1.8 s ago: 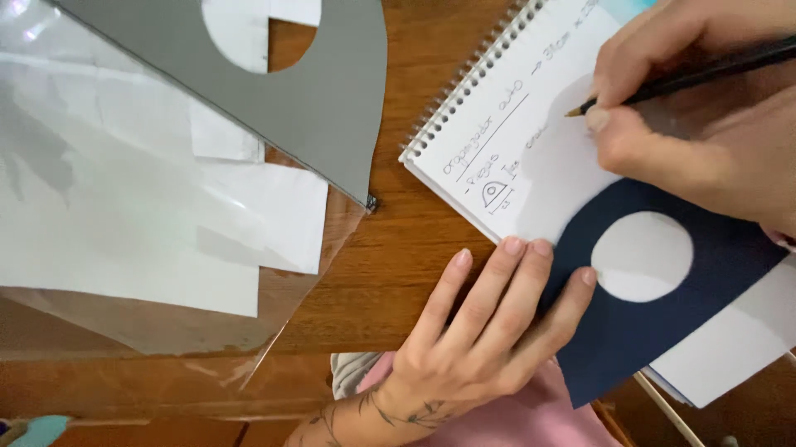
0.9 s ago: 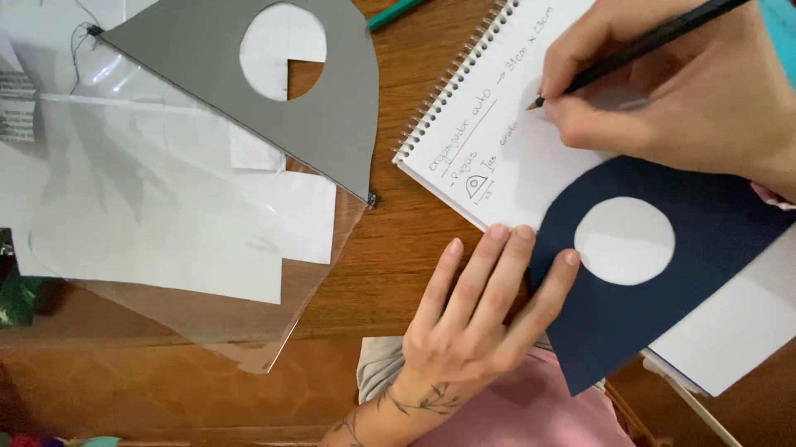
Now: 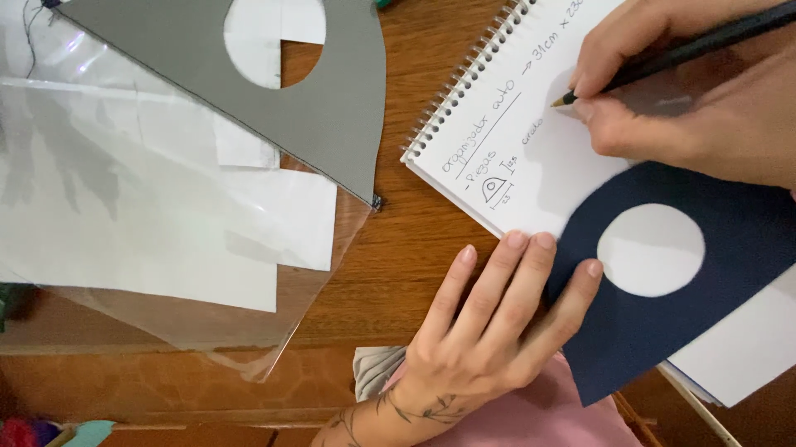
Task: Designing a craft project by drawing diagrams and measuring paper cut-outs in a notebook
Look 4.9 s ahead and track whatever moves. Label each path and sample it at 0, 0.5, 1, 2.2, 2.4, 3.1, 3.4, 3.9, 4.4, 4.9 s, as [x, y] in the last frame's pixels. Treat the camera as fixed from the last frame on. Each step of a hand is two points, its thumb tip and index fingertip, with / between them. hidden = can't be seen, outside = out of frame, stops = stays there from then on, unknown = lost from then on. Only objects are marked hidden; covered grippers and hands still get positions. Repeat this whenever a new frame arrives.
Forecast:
black pen with white cap: [690, 51] [689, 57] [685, 58] [681, 39] [680, 40] [676, 38] [674, 39] [664, 36] [670, 38] [674, 26]
right hand: [571, 86]/[586, 84] [585, 91]/[581, 97] [578, 91]/[580, 94] [593, 82]/[591, 74] [594, 86]/[593, 85] [608, 84]/[610, 88] [604, 85]/[604, 80] [597, 73]/[605, 55] [591, 71]/[602, 59] [609, 57]/[622, 51]

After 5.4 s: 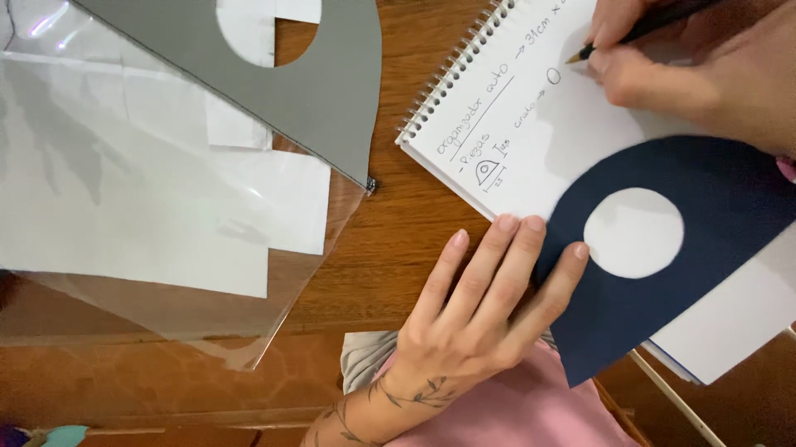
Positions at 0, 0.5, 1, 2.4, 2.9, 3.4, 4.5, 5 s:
black pen with white cap: [665, 16] [660, 20] [652, 23] [628, 31] [722, 119] outside [772, 420] [784, 422]
translucent turquoise ruler: hidden hidden hidden hidden hidden outside [674, 264] [665, 267]
navy cut-out with round hole: [673, 278] [673, 278] [673, 278] [673, 278] [673, 278] [712, 271] [718, 231] [719, 224]
left hand: [565, 270]/[579, 246] [569, 269]/[582, 247] [569, 265]/[581, 245] [567, 267]/[584, 246] [569, 261]/[589, 245] [589, 336]/[641, 306] [708, 440]/[670, 267] [710, 390]/[645, 258]
right hand: [589, 46]/[606, 36] [595, 51]/[600, 44] [614, 70]/[608, 59] [609, 66]/[624, 63] unknown

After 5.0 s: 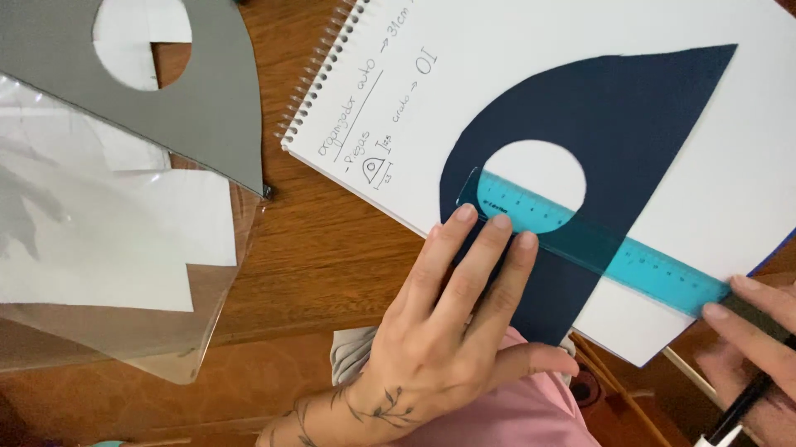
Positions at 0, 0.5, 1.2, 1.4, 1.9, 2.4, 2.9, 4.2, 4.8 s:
black pen with white cap: [750, 397] [754, 402] [757, 401] [755, 400] [753, 395] [754, 391] [756, 392] [763, 113] outside
translucent turquoise ruler: [597, 246] [599, 250] [596, 248] [596, 247] [595, 241] [594, 241] [593, 237] [771, 85] [771, 85]
navy cut-out with round hole: [603, 199] [606, 198] [615, 199] [616, 199] [615, 199] [614, 198] [615, 199] [597, 216] [596, 197]
left hand: [582, 375]/[530, 242] [581, 363]/[532, 237] [590, 347]/[537, 238] [587, 345]/[538, 235] [586, 347]/[540, 235] [587, 347]/[541, 235] [587, 347]/[541, 234] [542, 292]/[555, 261] [539, 276]/[550, 238]
right hand: [717, 353]/[712, 306] [715, 366]/[717, 306] [721, 349]/[724, 294] [722, 348]/[725, 287] [721, 346]/[722, 289] [719, 347]/[722, 285] [721, 345]/[722, 285] [740, 78]/[736, 20] [463, 19]/[464, 10]

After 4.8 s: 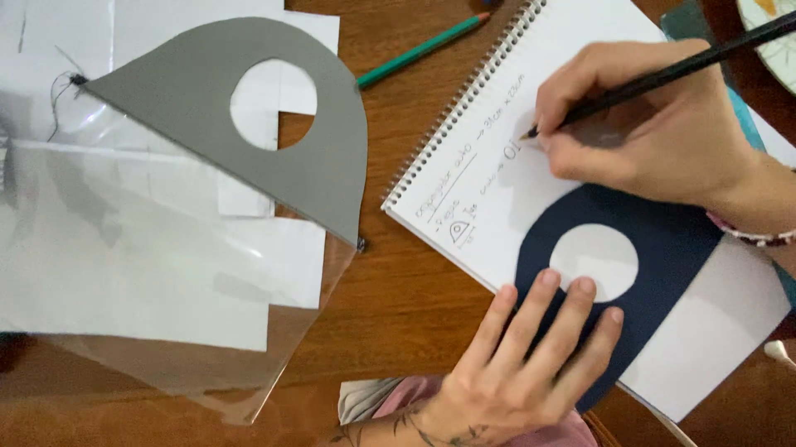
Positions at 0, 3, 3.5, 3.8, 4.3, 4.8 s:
black pen with white cap: [665, 76] hidden hidden hidden [638, 82] outside
navy cut-out with round hole: [649, 279] [642, 268] [644, 268] [643, 269] [645, 275] [687, 310]
left hand: [606, 343]/[615, 311] [601, 321]/[606, 296] [602, 324]/[608, 298] [603, 324]/[606, 299] [602, 335]/[611, 307] [608, 385]/[643, 343]

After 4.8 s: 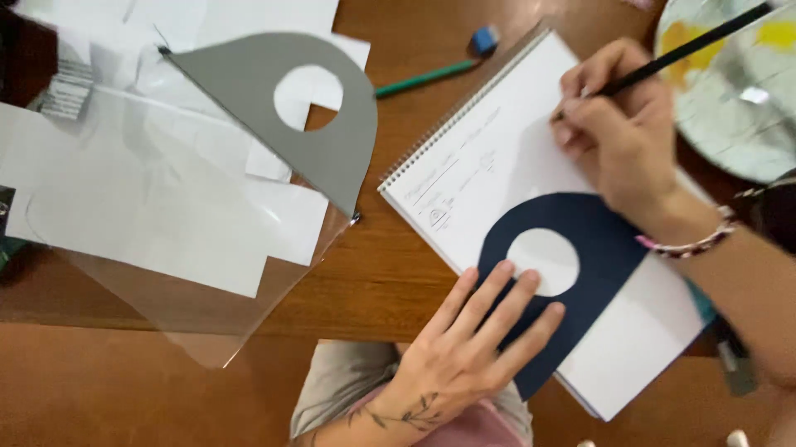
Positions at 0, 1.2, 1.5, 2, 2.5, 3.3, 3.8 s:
black pen with white cap: [665, 60] [622, 89] [594, 100] [586, 108] [670, 247] [680, 349] [622, 418]
translucent turquoise ruler: [700, 302] [700, 302] [700, 302] [700, 302] [700, 302] [672, 225] [576, 291]
navy cut-out with round hole: [588, 279] [597, 306] [586, 297] [584, 290] [588, 292] [588, 287] [590, 267]
left hand: [528, 336]/[558, 308] [522, 375]/[553, 327] [516, 337]/[539, 321] [524, 331]/[534, 324] [518, 335]/[542, 322] [513, 342]/[540, 323] [555, 360]/[552, 302]
right hand: [565, 100]/[594, 93] [544, 118]/[570, 115] [535, 117]/[560, 116] [532, 122]/[556, 123] [636, 173]/[616, 162] [704, 290]/[702, 258] [627, 348]/[620, 327]

